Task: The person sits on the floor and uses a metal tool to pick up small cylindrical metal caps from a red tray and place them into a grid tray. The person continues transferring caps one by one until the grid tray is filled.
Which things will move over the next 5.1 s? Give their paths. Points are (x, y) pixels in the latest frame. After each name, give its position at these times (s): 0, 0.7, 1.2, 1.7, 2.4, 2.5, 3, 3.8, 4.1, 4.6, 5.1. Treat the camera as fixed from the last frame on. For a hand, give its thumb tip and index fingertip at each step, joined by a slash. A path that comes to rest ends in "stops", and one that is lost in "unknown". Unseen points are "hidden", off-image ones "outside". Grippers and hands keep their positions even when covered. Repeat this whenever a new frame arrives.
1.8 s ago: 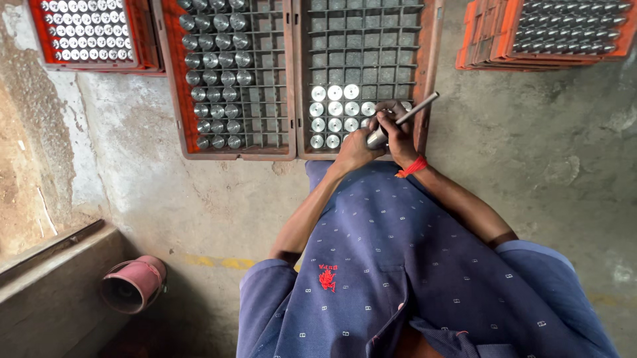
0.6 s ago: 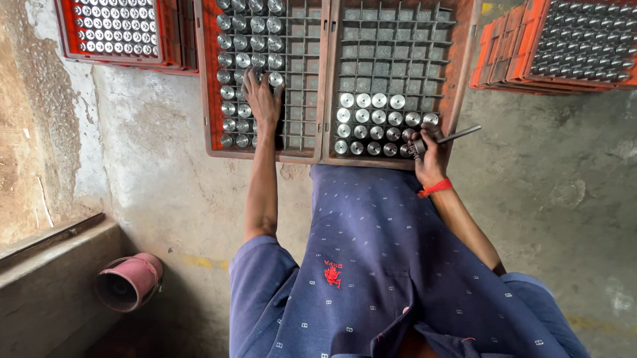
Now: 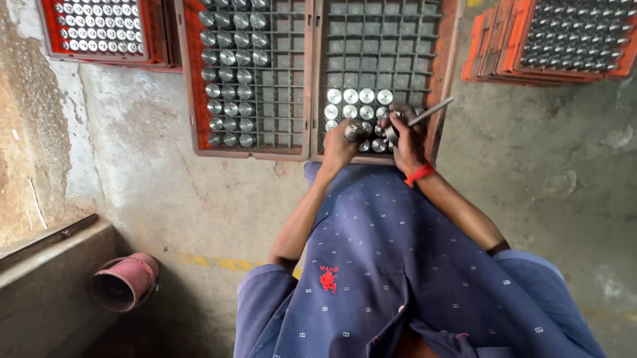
metal gauge tool with rod handle: (416, 119) (433, 132) (468, 121) (457, 137) (435, 142) (427, 136) (414, 124) (456, 123) (483, 124) (459, 148) (438, 148)
cylindrical metal cap: (353, 131) (398, 152) (398, 125) (403, 96) stops
cylindrical metal cap: (261, 59) (261, 59) (261, 59) (261, 59) (256, 76) (274, 91) (379, 144) (407, 138) (415, 102) (424, 97) (424, 97)
cylindrical metal cap: (260, 40) (260, 40) (260, 40) (260, 40) (260, 40) (260, 40) (260, 40) (260, 40) (260, 40) (260, 40) (257, 56)
left hand: (366, 135)/(359, 121) (400, 165)/(396, 147) (403, 135)/(398, 111) (334, 104)/(335, 86) (275, 73)/(249, 62) (299, 86)/(288, 81) (388, 156)/(382, 136) (415, 151)/(408, 126) (402, 116)/(425, 95) (274, 44)/(250, 26) (256, 59)/(251, 44)
right hand: (392, 114)/(391, 109) (407, 118)/(406, 115) (450, 101)/(452, 94) (439, 118)/(440, 113) (412, 127)/(413, 121) (403, 126)/(404, 119) (389, 115)/(387, 111) (438, 103)/(439, 95) (466, 100)/(470, 93) (440, 128)/(441, 122) (418, 130)/(418, 125)

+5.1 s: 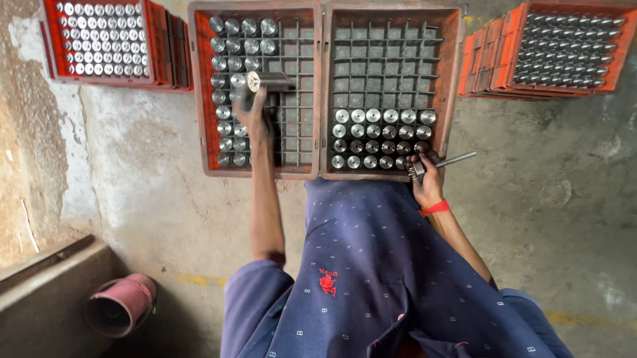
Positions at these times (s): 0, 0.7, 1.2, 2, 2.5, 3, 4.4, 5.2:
metal gauge tool with rod handle: (440, 164) (416, 146) (459, 139) (443, 167) (417, 139) (406, 135) (442, 178) (439, 170)
cylindrical metal cap: (267, 82) (387, 166) (344, 102) stops
cylindrical metal cap: (268, 46) (268, 46) (268, 46) (271, 46) (349, 136) (382, 161) (358, 100) (358, 100)
cylindrical metal cap: (269, 27) (269, 27) (269, 27) (269, 27) (269, 27) (269, 27) (269, 27) (287, 28)
left hand: (266, 84)/(260, 70) (395, 174)/(387, 159) (340, 117)/(342, 89) (285, 45)/(266, 29) (354, 137)/(350, 119) (391, 175)/(383, 157) (254, 24)/(242, 22) (292, 27)/(293, 9)
right hand: (420, 147)/(420, 143) (388, 140)/(385, 136) (437, 120)/(439, 113) (424, 149)/(426, 144) (394, 132)/(394, 126) (382, 134)/(379, 129) (424, 160)/(425, 153) (419, 153)/(421, 146)

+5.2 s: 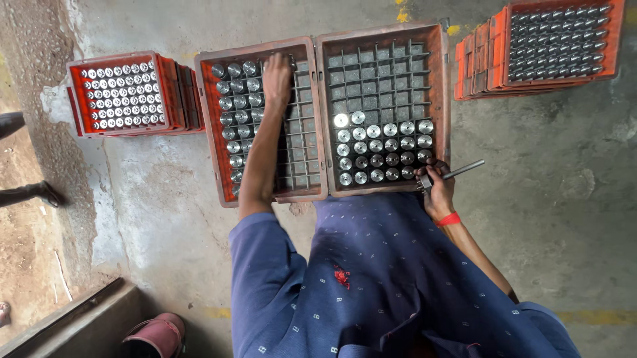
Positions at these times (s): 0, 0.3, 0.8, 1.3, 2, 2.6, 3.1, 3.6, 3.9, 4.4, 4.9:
metal gauge tool with rod handle: (449, 175) (445, 173) (409, 143) (436, 141) (457, 162) (436, 159) (431, 144) (450, 150) (476, 153) (460, 165) (440, 163)
cylindrical metal cap: (285, 63) (269, 99) (373, 175) (389, 168) (374, 116) stops
cylindrical metal cap: (266, 173) (266, 173) (266, 173) (266, 173) (281, 172) (255, 178) (385, 173) (410, 173) (388, 119) stops
left hand: (289, 61)/(288, 45) (282, 99)/(263, 87) (383, 180)/(373, 165) (401, 175)/(387, 152) (300, 165)/(294, 150) (258, 178)/(242, 167) (393, 176)/(384, 161) (421, 186)/(407, 162) (386, 130)/(384, 106) (292, 169)/(284, 160) (268, 189)/(252, 187)
right hand: (426, 161)/(427, 154) (422, 161)/(423, 154) (382, 143)/(380, 139) (414, 132)/(411, 126) (433, 149)/(432, 144) (412, 152)/(410, 149) (404, 142)/(404, 137) (426, 138)/(426, 134) (455, 139)/(456, 133) (437, 154)/(437, 149) (416, 155)/(416, 152)

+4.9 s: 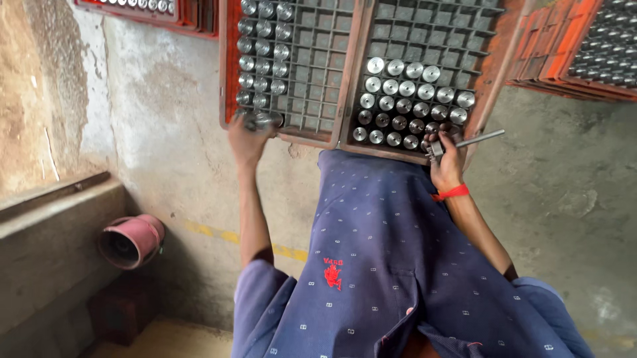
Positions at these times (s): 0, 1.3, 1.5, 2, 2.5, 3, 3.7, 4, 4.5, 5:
metal gauge tool with rod handle: (463, 144) (510, 141) (497, 144) (480, 150) (457, 142) (455, 124) (514, 144) (488, 149) (465, 138) (440, 130)
cylindrical metal cap: (265, 121) (433, 97) (446, 78) (450, 75) stops
cylindrical metal cap: (278, 87) (278, 87) (278, 87) (277, 90) (271, 90) (409, 141) (460, 83) stops
cylindrical metal cap: (261, 85) (261, 85) (261, 85) (261, 85) (261, 85) (261, 85) (261, 85) (261, 85) (261, 83) (305, 94)
left hand: (274, 121)/(258, 115) (431, 108)/(429, 75) (417, 92)/(451, 70) (292, 90)/(279, 77) (271, 90)/(262, 72) (414, 151)/(411, 128) (452, 93)/(464, 62) (424, 103)/(432, 92) (273, 78)/(253, 61) (324, 91)/(318, 86)
right hand: (440, 129)/(442, 125) (495, 115)/(499, 107) (481, 119)/(485, 113) (459, 131)/(462, 124) (434, 124)/(435, 119) (427, 110)/(429, 106) (500, 115)/(506, 108) (472, 125)/(476, 119) (443, 118)/(445, 112) (415, 118)/(416, 113)

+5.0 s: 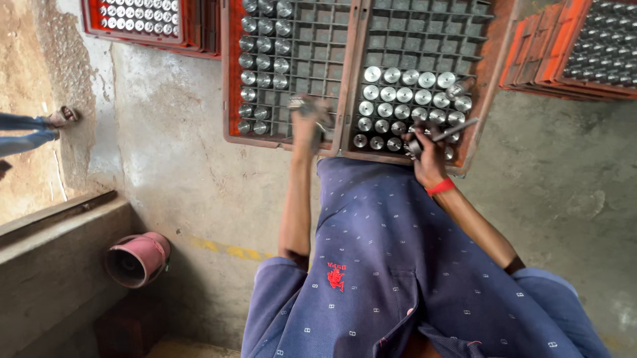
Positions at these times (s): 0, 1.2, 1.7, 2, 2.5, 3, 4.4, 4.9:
metal gauge tool with rod handle: (441, 136) (473, 132) (464, 122) (453, 122) (450, 144) (449, 125) (464, 118) (426, 128)
cylindrical metal cap: (307, 105) (375, 59) stops
cylindrical metal cap: (262, 112) (262, 112) (264, 115) (262, 114) (252, 112) (407, 143) (395, 56) (395, 56)
left hand: (325, 102)/(319, 98) (360, 74)/(376, 47) (269, 119)/(262, 113) (273, 124)/(245, 109) (254, 117)/(244, 95) (413, 153)/(408, 130) (261, 120)/(250, 112) (272, 126)/(256, 113)
right hand: (415, 126)/(416, 120) (452, 110)/(453, 103) (458, 93)/(457, 94) (438, 99)/(438, 99) (427, 126)/(427, 124) (423, 112)/(426, 106) (463, 84)/(459, 88) (409, 108)/(408, 109)

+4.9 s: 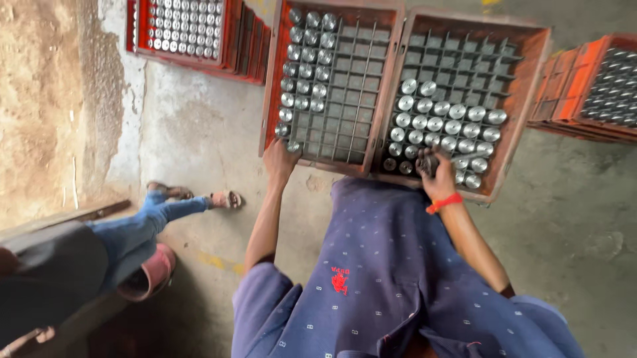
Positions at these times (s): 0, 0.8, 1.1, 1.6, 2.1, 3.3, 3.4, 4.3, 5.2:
metal gauge tool with rod handle: (450, 159) (478, 159) (482, 159) (514, 169) (483, 175) (461, 151) (466, 160) (524, 177) (465, 162)
cylindrical metal cap: (293, 146) (433, 177) (448, 180) (441, 97) stops
cylindrical metal cap: (282, 130) (282, 130) (282, 130) (282, 130) (282, 131) (420, 168) (425, 172) (449, 101) (461, 97)
left hand: (302, 148)/(287, 135) (437, 185)/(434, 165) (451, 195)/(442, 173) (434, 101)/(443, 73) (304, 126)/(294, 114) (425, 177)/(422, 159) (429, 183)/(427, 164) (450, 110)/(459, 82) (284, 140)/(271, 141)
right hand: (434, 140)/(433, 140) (452, 149)/(455, 145) (455, 152)/(455, 145) (495, 146)/(497, 140) (465, 153)/(463, 152) (435, 143)/(437, 137) (438, 148)/(439, 142) (510, 152)/(515, 148) (450, 149)/(437, 156)

